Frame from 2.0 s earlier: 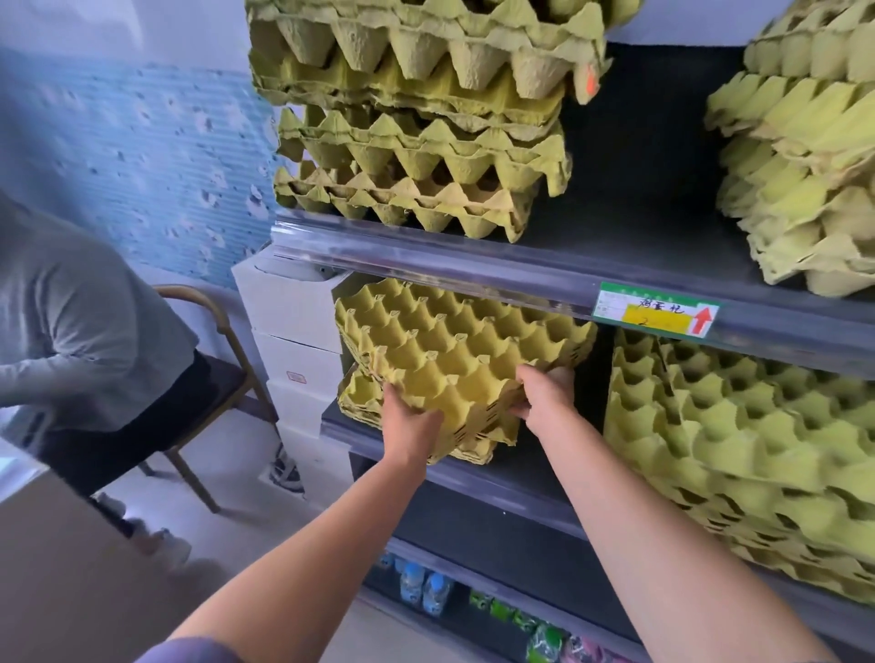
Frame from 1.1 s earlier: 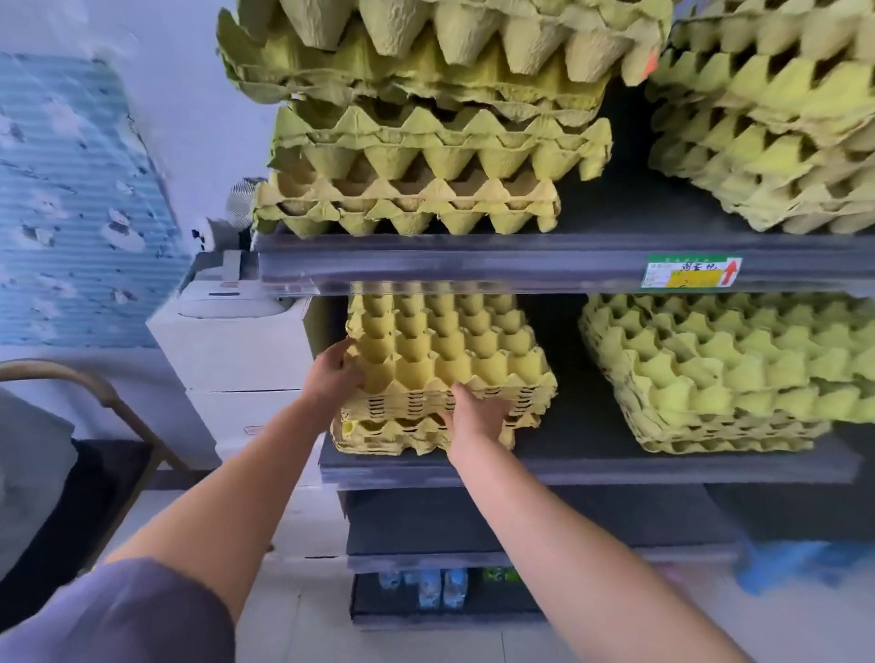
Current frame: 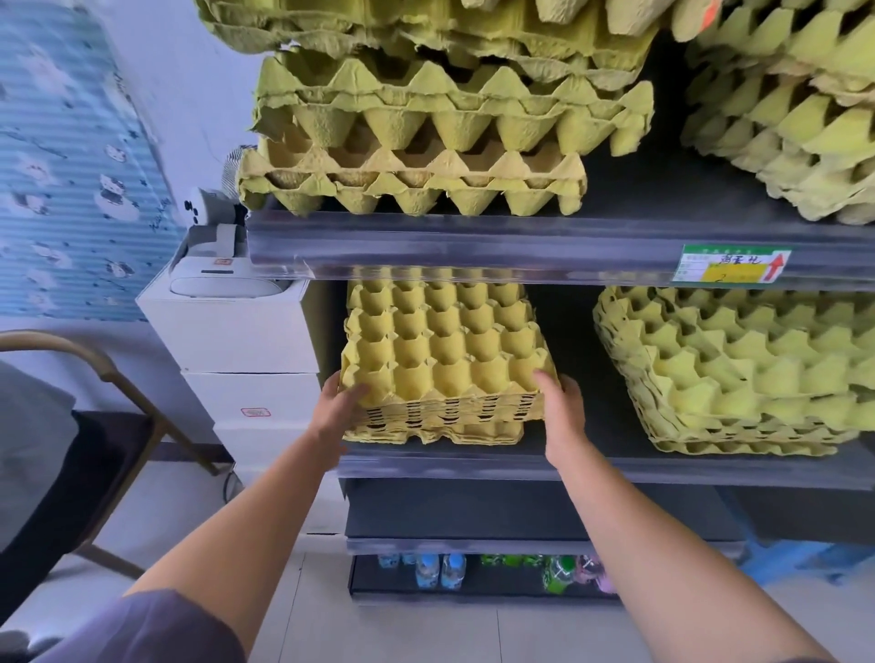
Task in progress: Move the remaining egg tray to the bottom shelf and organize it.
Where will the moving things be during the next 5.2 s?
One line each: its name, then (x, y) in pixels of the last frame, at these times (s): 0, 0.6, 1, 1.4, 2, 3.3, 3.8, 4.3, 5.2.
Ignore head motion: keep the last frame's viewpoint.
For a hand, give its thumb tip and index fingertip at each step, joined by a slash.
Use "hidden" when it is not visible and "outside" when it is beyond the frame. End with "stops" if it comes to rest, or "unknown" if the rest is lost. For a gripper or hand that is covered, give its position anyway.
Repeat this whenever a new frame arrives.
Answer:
stack of yellow egg trays: (444, 350) (443, 338) (432, 341) (423, 345) (453, 346) (500, 362) (503, 359) (502, 360) (462, 354)
left hand: (367, 386)/(356, 373) (352, 351)/(356, 339) (345, 360)/(345, 346) (345, 359)/(341, 349) (369, 373)/(368, 358) (527, 401)/(449, 420) (526, 423)/(452, 420) (455, 439)/(426, 389) (374, 361)/(382, 350)
right hand: (535, 369)/(544, 372) (525, 377)/(528, 369) (517, 378)/(515, 374) (505, 373)/(508, 368) (541, 385)/(539, 381) (541, 345)/(547, 349) (534, 350)/(548, 339) (516, 382)/(548, 373) (463, 392)/(491, 411)

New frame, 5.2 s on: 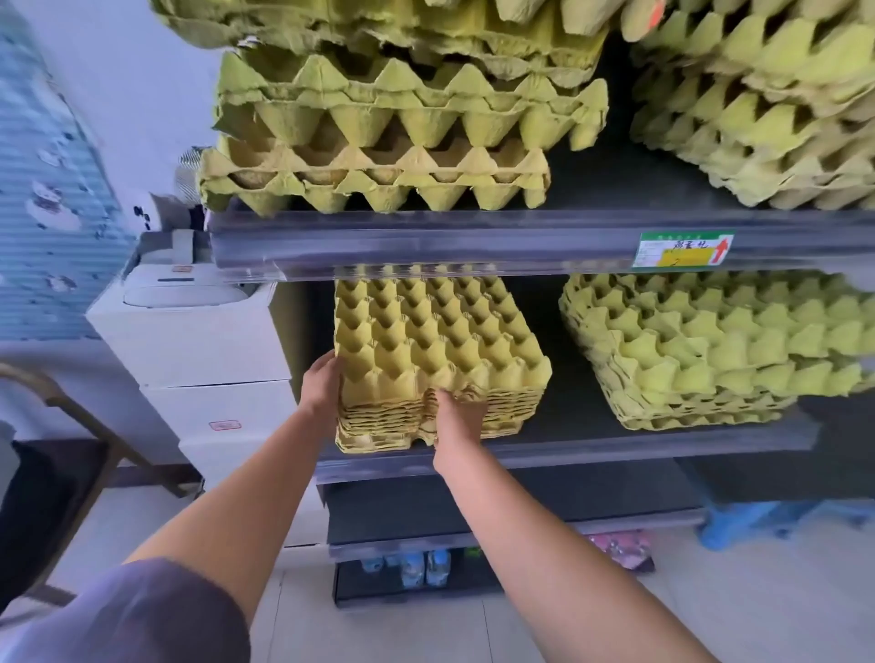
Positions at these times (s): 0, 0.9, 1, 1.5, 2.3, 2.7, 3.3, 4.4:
stack of yellow egg trays: (435, 349) (421, 356) (420, 356) (416, 357) (418, 353) (420, 352) (406, 358) (406, 358)
stack of yellow egg trays: (711, 335) (711, 335) (711, 335) (711, 335) (711, 335) (711, 335) (711, 335) (722, 320)
left hand: (346, 362)/(354, 350) (345, 392)/(346, 381) (344, 392)/(345, 382) (333, 393)/(338, 393) (385, 385)/(391, 377) (422, 383)/(427, 360) (727, 388)/(736, 369) (745, 334)/(757, 298)
right hand: (437, 387)/(466, 403) (520, 374)/(529, 370) (518, 374)/(529, 371) (516, 390)/(521, 380) (491, 397)/(480, 384) (505, 393)/(498, 367) (789, 382)/(769, 365) (812, 340)/(794, 323)

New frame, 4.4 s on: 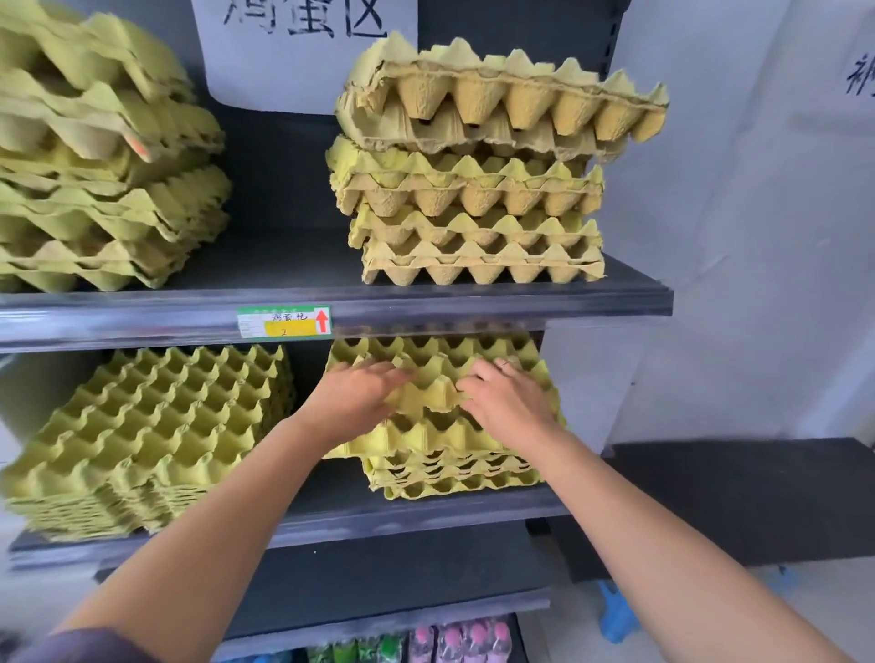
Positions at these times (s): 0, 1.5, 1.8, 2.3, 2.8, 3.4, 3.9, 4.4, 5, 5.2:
stack of yellow egg trays: (437, 383) (429, 392) (423, 391) (422, 381) (454, 386) (457, 381) (464, 383) (450, 392) (451, 381) (487, 392)
left hand: (398, 394)/(418, 361) (409, 454)/(426, 392) (394, 429)/(420, 385) (390, 434)/(416, 388) (441, 418)/(466, 372) (433, 417)/(463, 372) (440, 431)/(470, 379) (443, 433)/(463, 389) (425, 423)/(439, 389) (428, 432)/(455, 398)
right hand: (460, 398)/(459, 382) (510, 407)/(523, 385) (505, 416)/(524, 376) (521, 402)/(534, 370) (563, 410)/(556, 387) (574, 393)/(565, 372) (582, 399)/(573, 373) (568, 420)/(557, 400) (573, 382)/(564, 375) (578, 389)/(566, 390)

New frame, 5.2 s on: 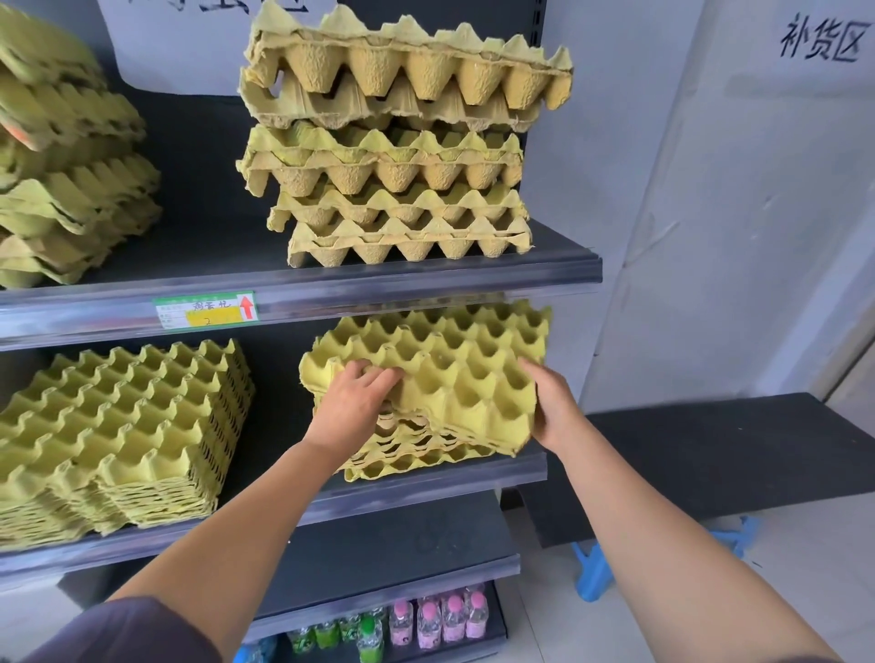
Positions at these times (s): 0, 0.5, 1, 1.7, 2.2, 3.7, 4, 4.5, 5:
stack of yellow egg trays: (435, 372) (464, 356) (454, 358) (423, 358) (414, 366) (402, 376) (412, 363) stops
left hand: (372, 413)/(394, 378) (441, 384)/(438, 362) (441, 405)/(452, 360) (377, 397)/(400, 376) (364, 418)/(393, 381) (331, 409)/(342, 382) (334, 397)/(341, 343) (366, 407)/(373, 371) (378, 434)/(387, 390)
right hand: (515, 361)/(506, 363) (482, 362)/(506, 372) (493, 389)/(494, 395) (469, 397)/(465, 373) (473, 409)/(447, 379) (379, 414)/(433, 422) (450, 394)/(461, 381) (488, 354)/(482, 352) (486, 355)/(485, 337)

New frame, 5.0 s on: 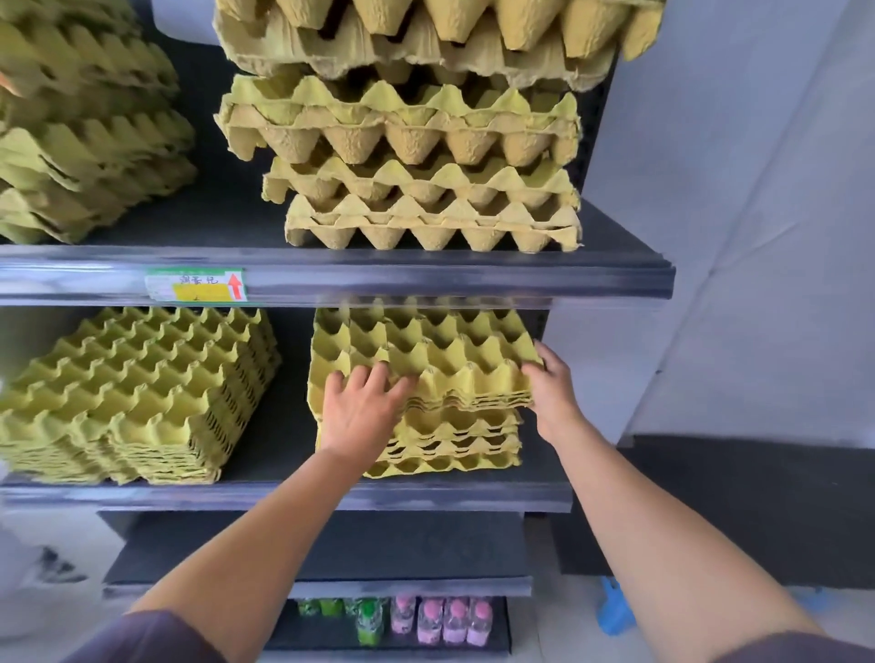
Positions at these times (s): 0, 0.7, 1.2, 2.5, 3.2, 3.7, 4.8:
stack of yellow egg trays: (424, 358) (403, 363) (404, 368) (440, 365) (416, 363) (409, 360) (398, 359)
left hand: (380, 435)/(396, 389) (370, 444)/(376, 397) (362, 455)/(373, 407) (358, 373)/(389, 334) (357, 392)/(367, 359) (360, 405)/(364, 359) (347, 409)/(368, 377)
right hand: (517, 363)/(521, 341) (502, 375)/(506, 350) (502, 389)/(504, 365) (514, 379)/(505, 383) (415, 379)/(450, 394) (483, 383)/(511, 417) (488, 378)/(504, 360)

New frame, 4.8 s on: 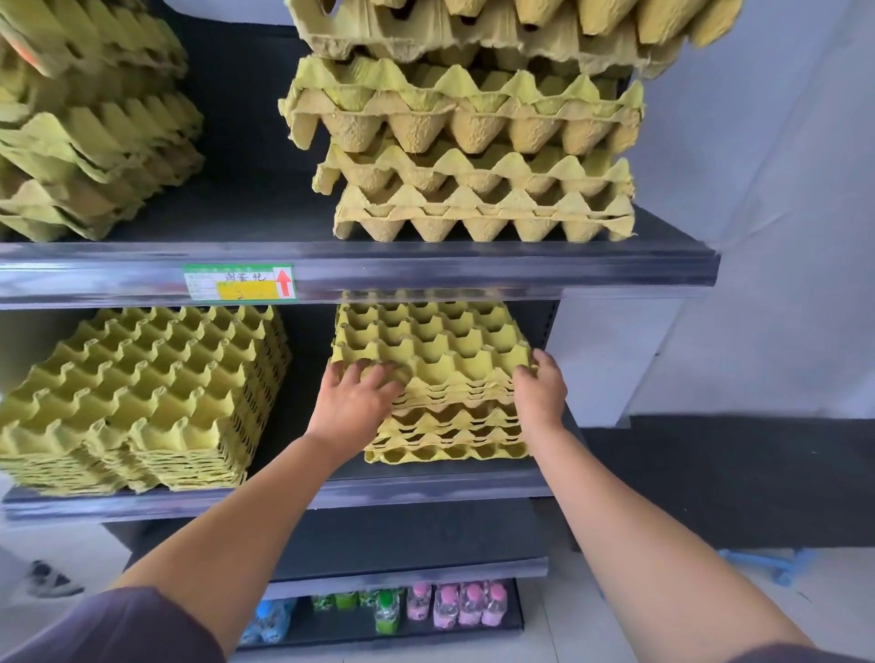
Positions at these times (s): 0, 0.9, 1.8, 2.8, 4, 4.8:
stack of yellow egg trays: (429, 353) (434, 356) (436, 364) (437, 361) (431, 362) (479, 373)
left hand: (382, 406)/(401, 373) (370, 433)/(389, 404) (400, 425)/(413, 396) (367, 390)/(350, 385) (341, 370)/(339, 383) (411, 386)/(376, 373)
right hand: (521, 369)/(532, 351) (527, 374)/(537, 350) (520, 389)/(525, 369) (518, 390)/(517, 399) (513, 385)/(518, 383) (543, 433)/(556, 429)

